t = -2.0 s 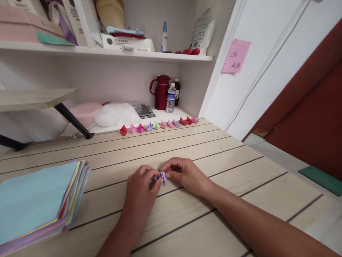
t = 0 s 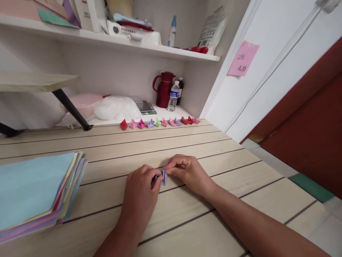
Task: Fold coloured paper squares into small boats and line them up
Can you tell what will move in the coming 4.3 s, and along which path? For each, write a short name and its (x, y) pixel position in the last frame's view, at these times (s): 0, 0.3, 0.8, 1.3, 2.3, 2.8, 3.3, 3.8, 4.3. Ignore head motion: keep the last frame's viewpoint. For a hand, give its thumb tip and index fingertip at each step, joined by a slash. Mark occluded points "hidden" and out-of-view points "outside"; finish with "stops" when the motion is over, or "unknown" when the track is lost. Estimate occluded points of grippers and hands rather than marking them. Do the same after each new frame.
lavender paper boat: (162, 176) (164, 178) (164, 181) (166, 180) (159, 181) (157, 180) (159, 183) (159, 180) (159, 178)
left hand: (158, 177)/(162, 178) (160, 176)/(164, 179) (160, 177)/(166, 182) (160, 176)/(165, 183) (154, 183)/(158, 181) (154, 182)/(158, 184) (160, 180)/(160, 186) (156, 185)/(160, 183) (156, 183)/(160, 183)
right hand: (165, 170)/(165, 172) (164, 170)/(164, 172) (163, 173)/(165, 176) (165, 171)/(168, 173) (165, 188)/(159, 178) (163, 184)/(163, 181) (165, 179)/(164, 180) (165, 174)/(166, 174) (163, 183)/(160, 166)

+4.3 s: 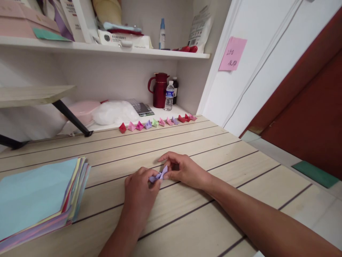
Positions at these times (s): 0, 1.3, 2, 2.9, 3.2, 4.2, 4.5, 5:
lavender paper boat: (159, 176) (158, 171) (161, 170) (162, 169) (166, 171) (159, 164) (163, 166) (158, 167)
left hand: (156, 181)/(160, 180) (160, 175)/(155, 171) (159, 174)/(157, 180) (160, 172)/(163, 176) (163, 175)/(167, 179) (154, 168)/(154, 173) (158, 170)/(158, 175) (158, 170)/(150, 159)
right hand: (163, 180)/(158, 164) (163, 173)/(162, 167) (164, 174)/(162, 164) (166, 164)/(163, 163) (167, 168)/(165, 169) (167, 164)/(162, 147) (162, 174)/(160, 168) (162, 169)/(164, 169)

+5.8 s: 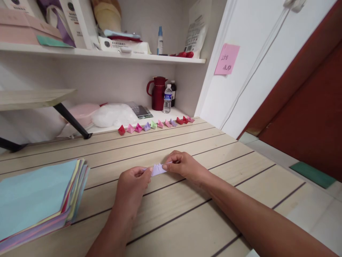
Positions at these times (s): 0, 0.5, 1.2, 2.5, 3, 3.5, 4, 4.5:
lavender paper boat: (157, 170) (158, 186) (160, 184) (160, 185) (157, 185) (159, 181) (152, 177) (153, 180)
left hand: (152, 167)/(152, 176) (137, 186)/(142, 176) (142, 211)/(166, 190) (140, 213)/(157, 191) (126, 203)/(144, 185) (151, 188)/(153, 176) (145, 188)/(144, 181) (145, 189)/(146, 176)
right hand: (162, 168)/(165, 170) (165, 184)/(170, 183) (166, 181)/(170, 177) (172, 221)/(161, 191) (180, 218)/(164, 191) (172, 185)/(169, 175) (168, 176)/(167, 177) (163, 179)/(160, 179)

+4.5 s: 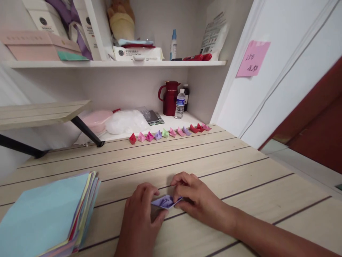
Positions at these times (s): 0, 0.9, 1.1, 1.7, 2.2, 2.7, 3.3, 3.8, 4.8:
lavender paper boat: (166, 203) (169, 196) (169, 196) (168, 192) (168, 191) (175, 200) (176, 202) (178, 204) (177, 206)
left hand: (157, 211)/(158, 197) (155, 203)/(164, 198) (156, 201)/(163, 199) (157, 202)/(162, 193) (159, 204)/(167, 196) (164, 202)/(172, 209) (166, 206)/(173, 210) (168, 207)/(174, 213) (170, 209)/(175, 205)
right hand: (178, 203)/(175, 204) (179, 198)/(175, 199) (178, 198)/(175, 199) (180, 193)/(178, 199) (177, 194)/(175, 198) (185, 196)/(177, 194) (182, 198)/(179, 205) (178, 204)/(174, 202) (178, 201)/(178, 207)

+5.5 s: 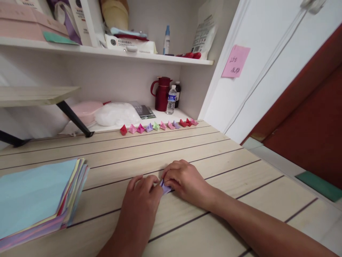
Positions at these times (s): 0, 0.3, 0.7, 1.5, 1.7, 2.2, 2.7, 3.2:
lavender paper boat: (165, 187) (164, 185) (163, 180) (167, 188) (167, 187) (158, 178) stops
left hand: (155, 191)/(162, 194) (153, 191)/(161, 192) (151, 190)/(160, 190) (159, 189)/(166, 192) (158, 190)/(166, 193) (148, 186)/(159, 185) (148, 191)/(157, 177) (146, 189)/(152, 174)
right hand: (167, 181)/(166, 188) (165, 178)/(161, 179) (172, 178)/(168, 171) (168, 184)/(165, 187) (169, 184)/(165, 188) (175, 173)/(169, 163) (171, 176)/(163, 166) (171, 177)/(163, 168)

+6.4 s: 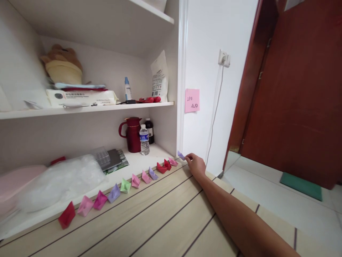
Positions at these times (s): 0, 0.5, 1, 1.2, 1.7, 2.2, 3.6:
lavender paper boat: (182, 156) outside outside hidden outside outside outside
right hand: (185, 159)/(186, 156) outside outside outside outside outside unknown

